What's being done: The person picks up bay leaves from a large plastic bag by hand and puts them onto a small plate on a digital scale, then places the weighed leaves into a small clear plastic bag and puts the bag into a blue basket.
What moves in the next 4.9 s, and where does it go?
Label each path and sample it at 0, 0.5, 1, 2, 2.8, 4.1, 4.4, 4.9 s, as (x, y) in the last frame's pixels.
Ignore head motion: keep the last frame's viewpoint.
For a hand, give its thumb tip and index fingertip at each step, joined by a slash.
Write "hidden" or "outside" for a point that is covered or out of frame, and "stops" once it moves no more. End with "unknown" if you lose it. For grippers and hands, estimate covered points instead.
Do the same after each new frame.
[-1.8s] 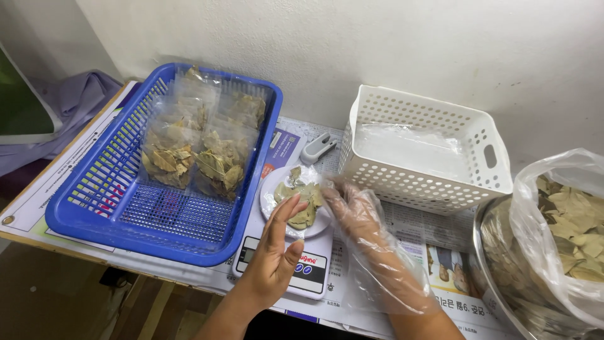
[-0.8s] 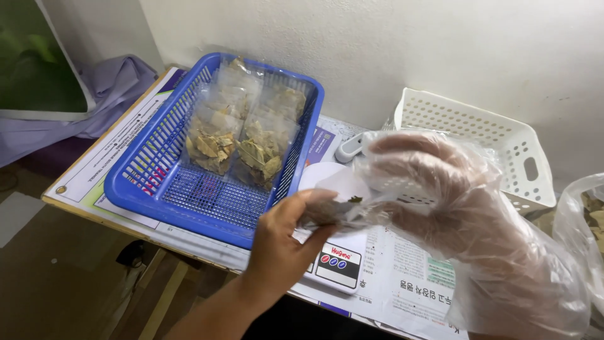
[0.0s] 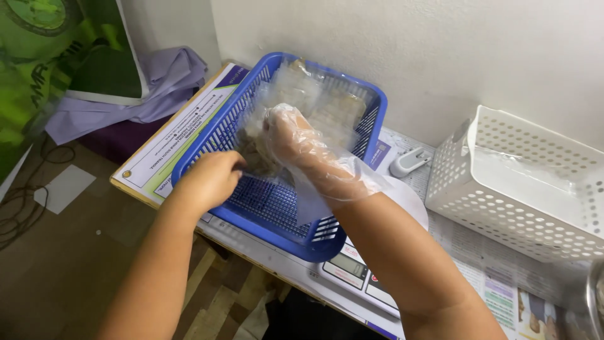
small clear bag of bay leaves: hidden hidden hidden (487, 162) (586, 303) (539, 276) (547, 279) (559, 283)
left hand: (239, 175)/(243, 167) (241, 188)/(244, 172) (420, 158)/(435, 163) (490, 164)/(504, 145) (597, 296)/(591, 247) (521, 255)/(512, 264) (534, 259)/(518, 269) (542, 263)/(533, 268)
right hand: (269, 134)/(267, 129) (328, 131)/(328, 118) (485, 264)/(480, 273) (548, 283)/(549, 278) outside outside outside outside

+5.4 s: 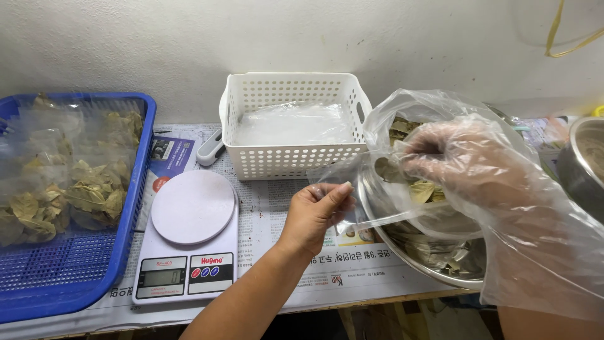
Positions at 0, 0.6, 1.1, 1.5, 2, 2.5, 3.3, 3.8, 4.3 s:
small clear bag of bay leaves: (363, 196) (355, 191) (341, 182) (356, 198) (364, 198) (358, 199) stops
few dried bay leaves: (389, 168) (367, 187) (344, 182) (358, 197) (365, 197) (359, 198) (362, 206) (358, 203) (357, 202)
bunch of dried bay leaves: hidden hidden hidden hidden hidden hidden (441, 169) (443, 125) (398, 149)
left hand: (346, 186)/(346, 191) (348, 195)/(346, 173) (331, 189)/(327, 161) (344, 198)/(345, 183) (348, 193)/(351, 181) (343, 194)/(346, 182) (347, 198)/(350, 185) (340, 195)/(345, 187) (338, 193)/(345, 185)
right hand: (406, 164)/(403, 159) (394, 164)/(388, 160) (413, 143)/(424, 137) (404, 163)/(415, 152) (453, 132)/(465, 117) (414, 172)/(418, 138) (445, 179)/(440, 169) (467, 133)/(461, 131) (408, 162)/(415, 154)

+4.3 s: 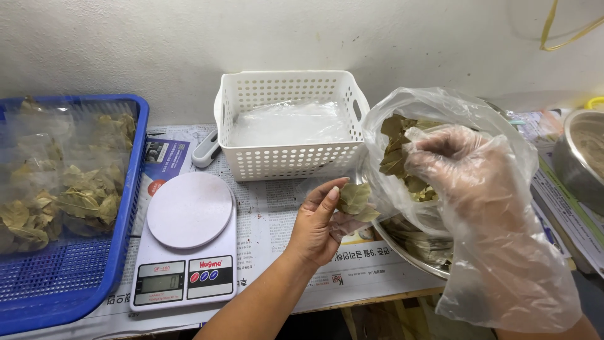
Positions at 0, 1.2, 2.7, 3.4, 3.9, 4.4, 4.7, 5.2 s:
small clear bag of bay leaves: (355, 202) (350, 196) (341, 192) (345, 197) (343, 198) (337, 196) (339, 195) (334, 193)
bunch of dried bay leaves: (396, 146) (348, 186) (339, 184) (343, 188) (341, 190) (336, 187) (338, 186) (333, 185)
bunch of dried bay leaves: hidden hidden (390, 149) (428, 143) (450, 118) (392, 145) (394, 153) (387, 152)
left hand: (337, 192)/(343, 184) (343, 196)/(338, 170) (342, 193)/(335, 185) (346, 199)/(344, 185) (339, 197)/(344, 185) (329, 192)/(339, 182) (330, 192)/(331, 182) (328, 187)/(327, 183)
right hand: (406, 160)/(413, 151) (379, 174)/(363, 172) (384, 153)/(394, 136) (437, 147)/(446, 137) (524, 173)/(488, 129) (429, 149)/(436, 139) (417, 163)/(439, 148) (443, 194)/(445, 156)

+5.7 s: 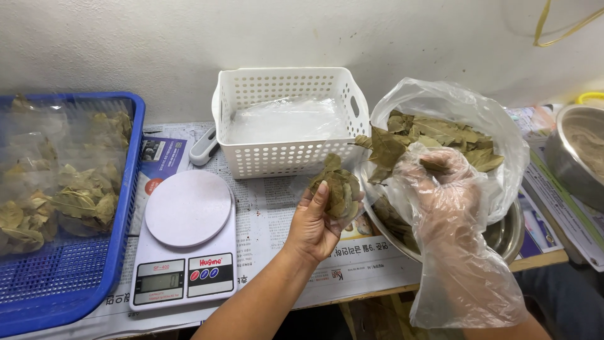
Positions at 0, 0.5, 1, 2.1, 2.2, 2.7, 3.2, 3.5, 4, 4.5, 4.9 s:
small clear bag of bay leaves: (336, 189) (336, 188) (347, 189) (163, 191) (166, 198) (163, 214) (163, 214) (173, 210) (122, 216) (48, 216) (84, 209)
bunch of dried bay leaves: (385, 150) (378, 153) (354, 181) hidden hidden hidden hidden hidden hidden hidden hidden
left hand: (327, 182)/(327, 178) (327, 184)/(327, 180) (337, 189)/(339, 172) (169, 260)/(121, 226) (135, 288)/(80, 245) (70, 253)/(53, 223) (138, 247)/(132, 221) (193, 248)/(190, 217) (152, 237)/(112, 217) (50, 217)/(48, 190) (77, 224)/(59, 212)
right hand: (423, 177)/(434, 162) (401, 163)/(412, 158) (379, 157)/(380, 154) (187, 174)/(193, 153) (184, 178)/(194, 160) (210, 180)/(211, 158) (231, 171)/(238, 191) (183, 193)/(208, 172) (152, 203)/(148, 194) (58, 202)/(54, 200) (69, 165)/(74, 175)

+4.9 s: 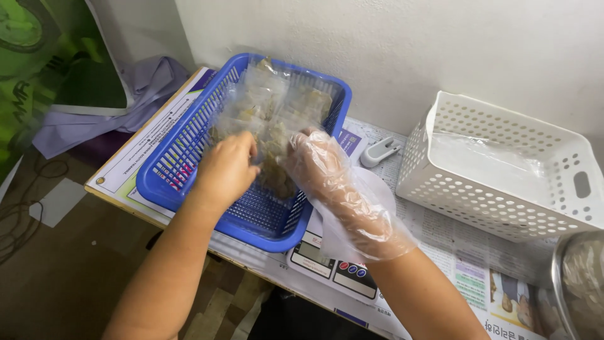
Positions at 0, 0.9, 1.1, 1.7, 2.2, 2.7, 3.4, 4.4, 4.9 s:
small clear bag of bay leaves: (278, 165) (300, 171) stops
small clear plastic bag: hidden hidden hidden (488, 140) (570, 256) (590, 291) (510, 292) (553, 288) (585, 298)
left hand: (257, 171)/(251, 157) (483, 176)/(495, 159) (465, 189)/(468, 174) (485, 149)/(492, 135) (553, 239)/(594, 242) (569, 265)/(576, 241) (512, 266)/(492, 229) (552, 257)/(523, 223) (578, 265)/(546, 228)
right hand: (295, 130)/(295, 139) (506, 317)/(508, 300) (497, 312)/(507, 298) (497, 306)/(505, 294) outside outside outside outside outside

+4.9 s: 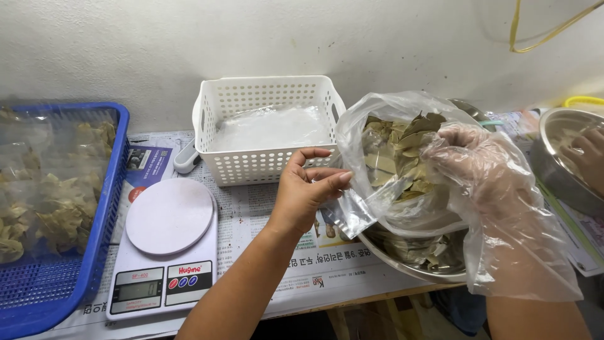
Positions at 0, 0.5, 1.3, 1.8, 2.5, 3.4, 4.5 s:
small clear plastic bag: (366, 200) (382, 186) (340, 224) (310, 206) (327, 209) (320, 207) (322, 206)
bunch of dried bay leaves: (418, 140) (390, 162) (337, 221) (310, 202) (328, 205) stops
few dried bay leaves: hidden hidden hidden hidden (403, 143) (386, 155) (382, 162)
left hand: (348, 177)/(328, 157) (360, 182)/(340, 157) (332, 211)/(330, 182) (306, 196)/(298, 178) (324, 198)/(313, 188) (319, 198)/(307, 187) (317, 197)/(312, 186)
right hand: (428, 153)/(431, 142) (424, 150)/(408, 145) (336, 186)/(335, 184) (380, 185)/(382, 134) (404, 154)/(405, 140) (386, 167)/(391, 155) (387, 173)/(393, 152)

